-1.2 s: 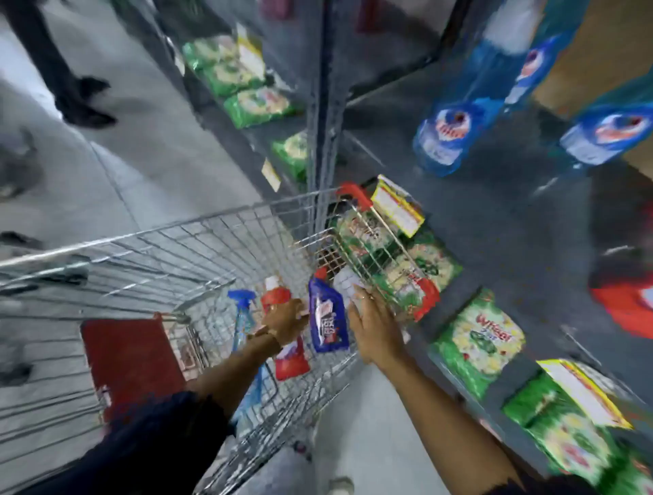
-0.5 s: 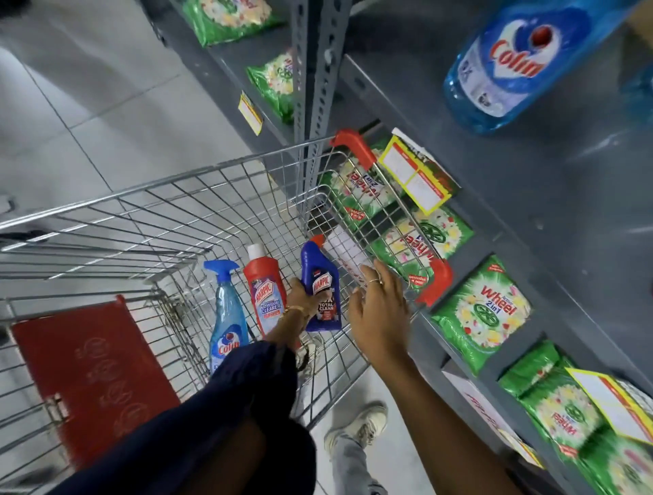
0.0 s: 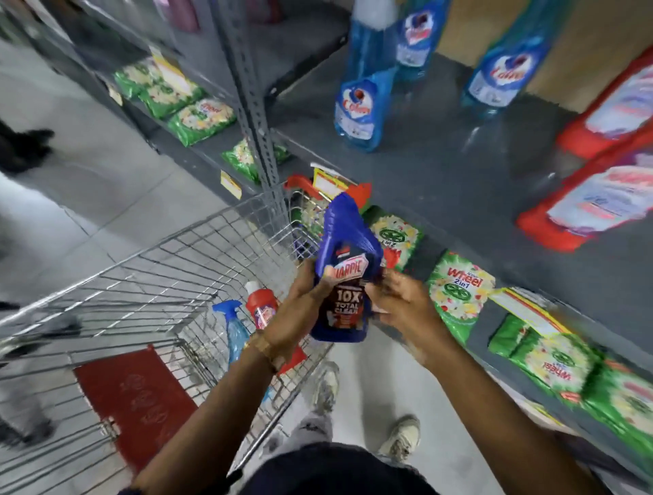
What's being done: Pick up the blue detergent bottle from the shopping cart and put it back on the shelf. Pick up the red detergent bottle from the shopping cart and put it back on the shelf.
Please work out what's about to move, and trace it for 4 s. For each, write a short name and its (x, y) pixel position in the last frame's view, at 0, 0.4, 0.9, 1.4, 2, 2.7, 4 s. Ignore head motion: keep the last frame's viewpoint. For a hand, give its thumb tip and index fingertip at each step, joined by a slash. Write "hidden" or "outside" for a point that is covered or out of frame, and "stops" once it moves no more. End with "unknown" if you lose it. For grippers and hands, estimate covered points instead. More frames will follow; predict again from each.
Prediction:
dark blue Harpic detergent bottle: (347, 270) (514, 332) outside outside outside stops
red Harpic bottle with white cap: (268, 319) (268, 319) (268, 319) (268, 319) (268, 319) (268, 324) (562, 358)
left hand: (333, 272)/(338, 264) (495, 331)/(519, 324) outside outside (598, 317)/(607, 306) (276, 332)/(270, 340) (523, 357)/(522, 338)
right hand: (365, 287)/(360, 276) (542, 364)/(536, 338) outside outside (624, 392)/(598, 359) (312, 310)/(316, 294) (579, 401)/(551, 363)

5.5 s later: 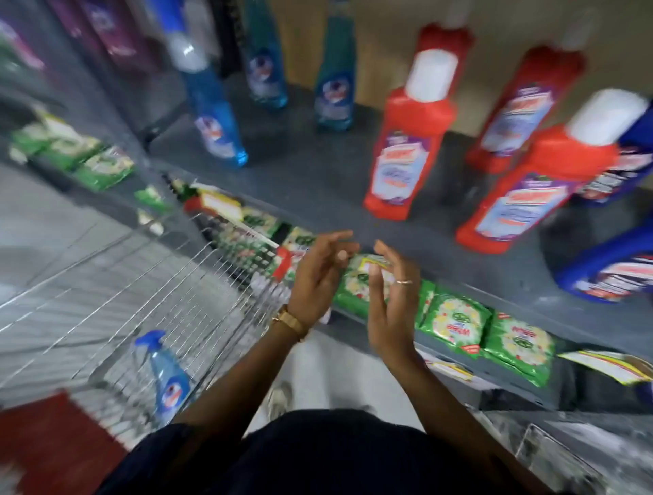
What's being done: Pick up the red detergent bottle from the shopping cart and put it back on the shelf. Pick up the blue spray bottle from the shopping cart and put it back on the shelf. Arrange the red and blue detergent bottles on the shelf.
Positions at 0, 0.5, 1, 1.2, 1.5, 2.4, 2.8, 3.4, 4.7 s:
blue Colin spray bottle: (167, 378) (166, 382) (175, 383) (181, 374) (156, 303) (293, 139) (302, 114) (293, 117) (293, 117)
left hand: (341, 253)/(348, 237) (160, 398)/(150, 406) (182, 402)/(168, 409) (182, 397)/(165, 396) (151, 339)/(138, 325) (268, 186)/(270, 161) (282, 143)/(282, 132) (275, 175)/(253, 156) (475, 276)/(428, 243)
right hand: (376, 265)/(377, 243) (187, 340)/(194, 331) (190, 345)/(193, 338) (181, 343)/(186, 338) (175, 319)/(177, 310) (300, 195)/(303, 179) (311, 166)/(317, 151) (310, 184)/(326, 162) (561, 255)/outside

